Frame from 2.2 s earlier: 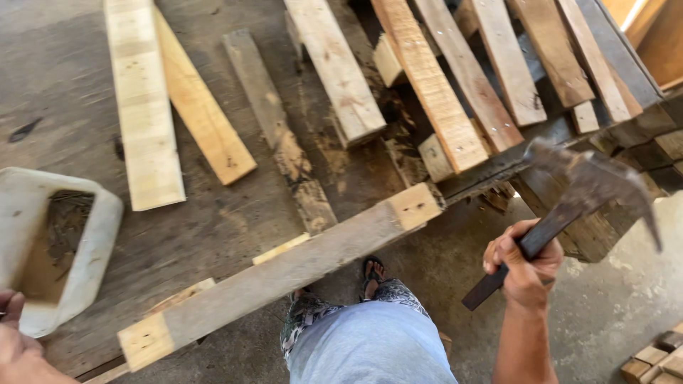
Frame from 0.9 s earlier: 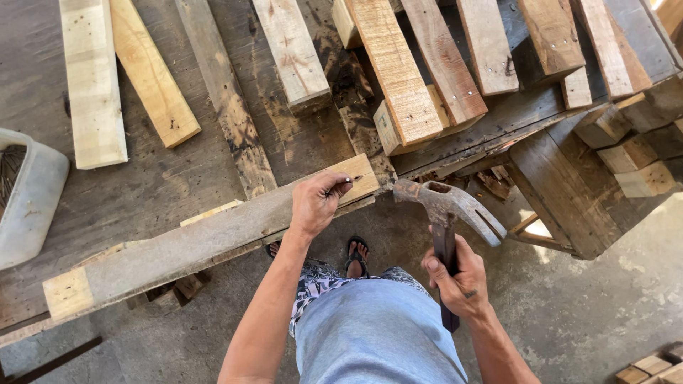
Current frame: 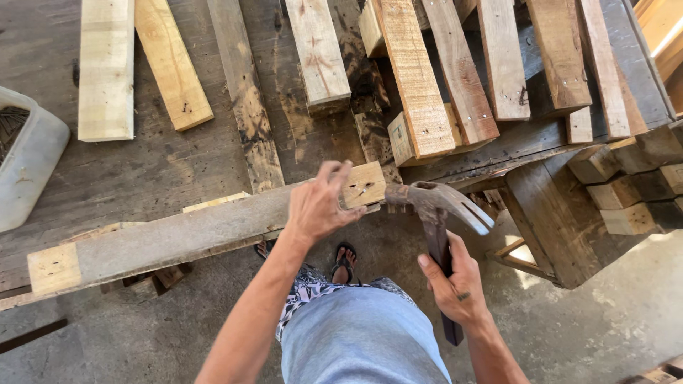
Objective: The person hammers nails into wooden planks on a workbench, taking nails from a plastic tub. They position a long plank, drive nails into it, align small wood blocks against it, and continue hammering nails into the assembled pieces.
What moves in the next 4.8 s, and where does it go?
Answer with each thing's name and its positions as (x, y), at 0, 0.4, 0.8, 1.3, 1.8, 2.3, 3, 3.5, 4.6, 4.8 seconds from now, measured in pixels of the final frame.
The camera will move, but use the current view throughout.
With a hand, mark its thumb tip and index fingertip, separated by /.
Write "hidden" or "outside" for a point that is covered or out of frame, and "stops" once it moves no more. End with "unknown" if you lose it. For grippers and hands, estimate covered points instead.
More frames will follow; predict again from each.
claw hammer: (437, 235) (446, 241) (483, 231) (438, 228) (408, 223) (401, 229) (399, 232) (410, 231) (535, 265) (426, 223)
long grey plank with pale ends: (211, 227) (212, 228) (209, 229) (202, 230) (194, 232) (196, 225) (202, 225) (212, 227) (197, 232) (195, 231)
left hand: (362, 214)/(347, 170) (357, 215)/(336, 171) (355, 214)/(338, 171) (349, 218)/(332, 171) (334, 217)/(322, 172) (328, 217)/(313, 171) (329, 217)/(316, 174) (338, 217)/(325, 173) (355, 216)/(339, 174) (355, 216)/(339, 174)
right hand: (421, 256)/(431, 233) (432, 258)/(439, 238) (457, 249)/(469, 223) (429, 236)/(427, 223) (403, 231)/(397, 226) (393, 234)/(388, 230) (392, 237)/(387, 233) (403, 239)/(398, 235) (430, 231)/(435, 228) (421, 246)/(429, 227)

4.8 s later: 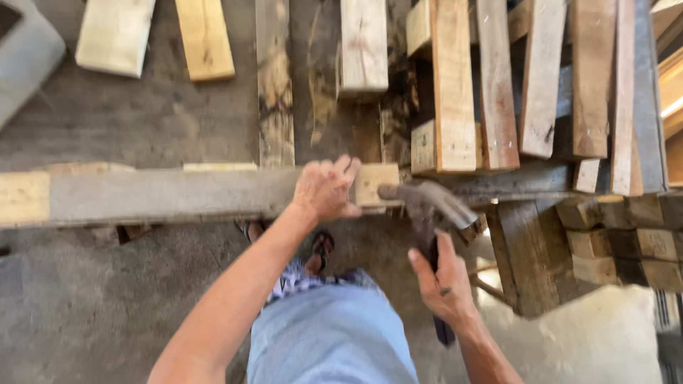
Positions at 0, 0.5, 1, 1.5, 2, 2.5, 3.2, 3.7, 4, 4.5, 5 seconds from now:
claw hammer: (427, 237) (502, 281) (453, 242) (418, 237) (545, 255) (412, 249) (425, 241) (416, 238) (599, 299) (536, 220) (412, 232)
left hand: (357, 214)/(352, 167) (358, 212)/(354, 166) (355, 213)/(354, 158) (356, 215)/(354, 163) (345, 156)/(340, 145) (338, 157)/(333, 164) (339, 154)/(337, 157) (340, 154)/(337, 158) (340, 151)/(336, 157) (340, 148)/(336, 154) (339, 144)/(335, 150)
right hand: (417, 258)/(428, 241) (437, 257)/(448, 248) (432, 264)/(438, 251) (407, 259)/(420, 253) (491, 272)/(502, 257) (397, 266)/(407, 270) (402, 251)/(411, 251) (405, 256)/(415, 257) (632, 288)/(636, 281) (481, 249)/(493, 242) (392, 249)/(400, 250)

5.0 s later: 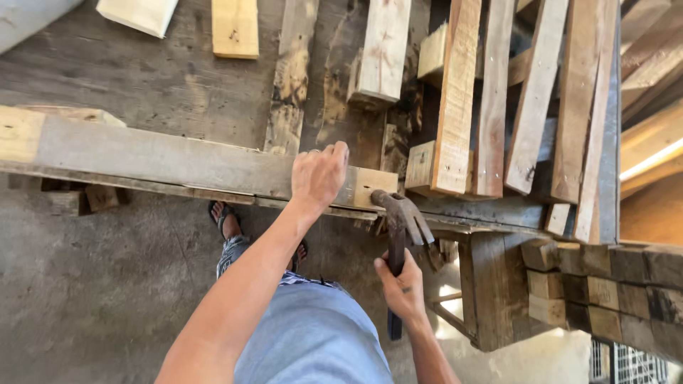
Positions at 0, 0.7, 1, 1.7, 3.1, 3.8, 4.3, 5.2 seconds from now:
claw hammer: (397, 243) (389, 294) (403, 284) (423, 243) (404, 184) (429, 182) (449, 197) (387, 253)
long grey plank with pale ends: (196, 163) (200, 167) (211, 169) (205, 178) (207, 175) (205, 175) (199, 171) (195, 170)
left hand: (345, 146)/(339, 151) (341, 220)/(349, 167) (344, 219)/(354, 167) (314, 224)/(322, 170) (331, 218)/(327, 167) (330, 218)/(327, 165) (315, 222)/(319, 164) (308, 218)/(313, 164)
right hand: (375, 257)/(382, 259) (372, 302)/(377, 307) (382, 291)/(387, 296) (405, 253)/(410, 253) (402, 198)/(399, 176) (423, 196)/(426, 167) (442, 214)/(450, 183) (383, 255)/(380, 242)

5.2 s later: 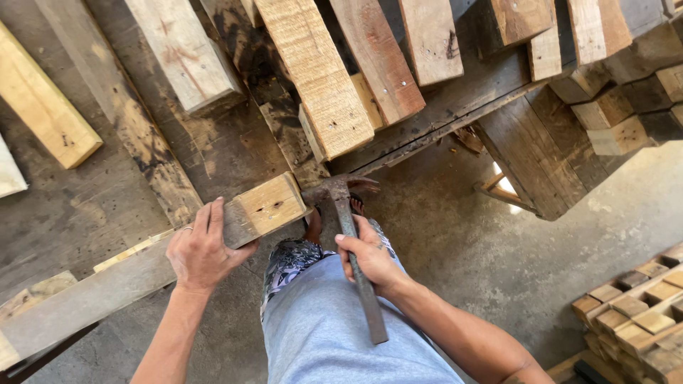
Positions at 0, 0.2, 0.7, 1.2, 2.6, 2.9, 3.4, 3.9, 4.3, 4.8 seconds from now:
claw hammer: (348, 229) (359, 225) (375, 212) (377, 212) (368, 220) (347, 219) (355, 223) (343, 220) (345, 222) (328, 220)
left hand: (256, 244)/(218, 201) (260, 241)/(221, 196) (209, 201)/(207, 179) (220, 223)/(221, 214) (179, 203)/(179, 205) (180, 203)/(180, 205) stops
right hand: (340, 237)/(339, 219) (353, 231)/(349, 221) (376, 213)/(363, 209) (379, 215)/(366, 212) (359, 223)/(355, 213) (335, 221)/(334, 214) (340, 223)/(342, 214) (336, 222)/(337, 211) (332, 226)/(337, 211) (322, 224)/(327, 213)

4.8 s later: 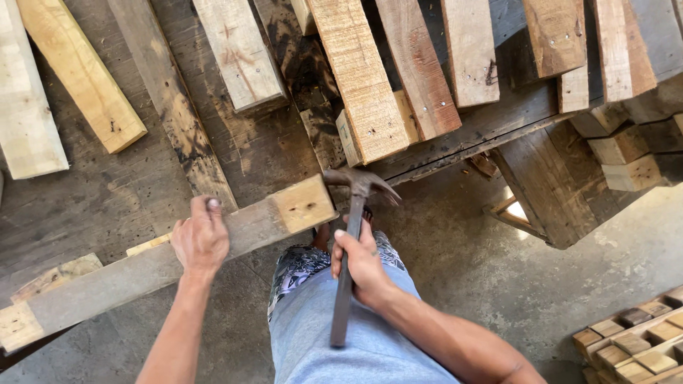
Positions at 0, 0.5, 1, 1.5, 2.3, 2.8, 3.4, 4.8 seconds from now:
claw hammer: (353, 226) (355, 225) (395, 232) (415, 232) (341, 177) (347, 249) (354, 259) (392, 264)
left hand: (216, 199)/(213, 200) (213, 198)/(210, 199) (219, 200)/(216, 201) (227, 195)/(224, 197) (232, 188)/(230, 192) (232, 186)/(229, 190) (231, 185)/(228, 186) (221, 194)/(220, 199)
right hand: (348, 230)/(353, 220) (340, 232)/(342, 220) (385, 232)/(384, 225) (406, 248)/(403, 227) (354, 214)/(337, 151) (363, 262)/(337, 248) (371, 249)/(344, 251) (403, 291)/(399, 254)

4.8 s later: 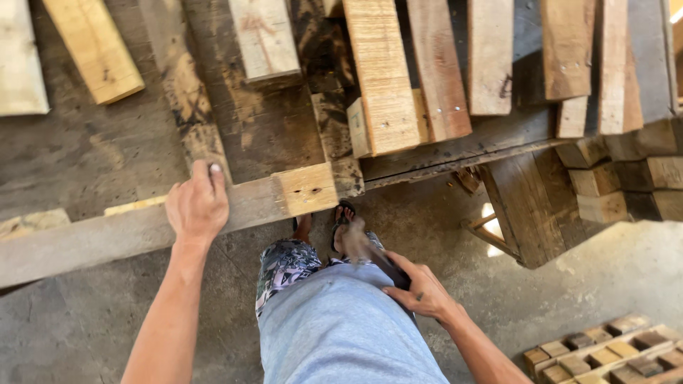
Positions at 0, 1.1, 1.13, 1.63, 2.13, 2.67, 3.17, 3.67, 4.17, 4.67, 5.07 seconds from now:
claw hammer: (379, 261) (408, 192) (404, 189) (397, 184) (395, 177) (384, 179) (363, 190) (447, 210) (519, 246) (507, 127) (398, 194)
long grey plank with pale ends: (144, 230) (133, 233) (133, 233) (130, 234) (137, 231) (131, 231) (135, 232) (159, 225) (131, 233) stops
left hand: (216, 166)/(213, 170) (318, 173)/(312, 172) (318, 173)/(312, 172) (320, 208)/(292, 159) (313, 215)/(284, 168) (312, 215)/(287, 168) (313, 215)/(288, 167) (320, 212)/(291, 166) (313, 215)/(288, 168) stops
right hand: (386, 289)/(386, 252) (397, 235)/(413, 181) (389, 229)/(403, 175) (391, 218)/(400, 164) (399, 210)/(401, 168) (387, 209)/(388, 171) (376, 200)/(384, 178) (431, 182)/(438, 151) (557, 210)/(556, 172) (495, 171)/(503, 151) (397, 215)/(400, 206)

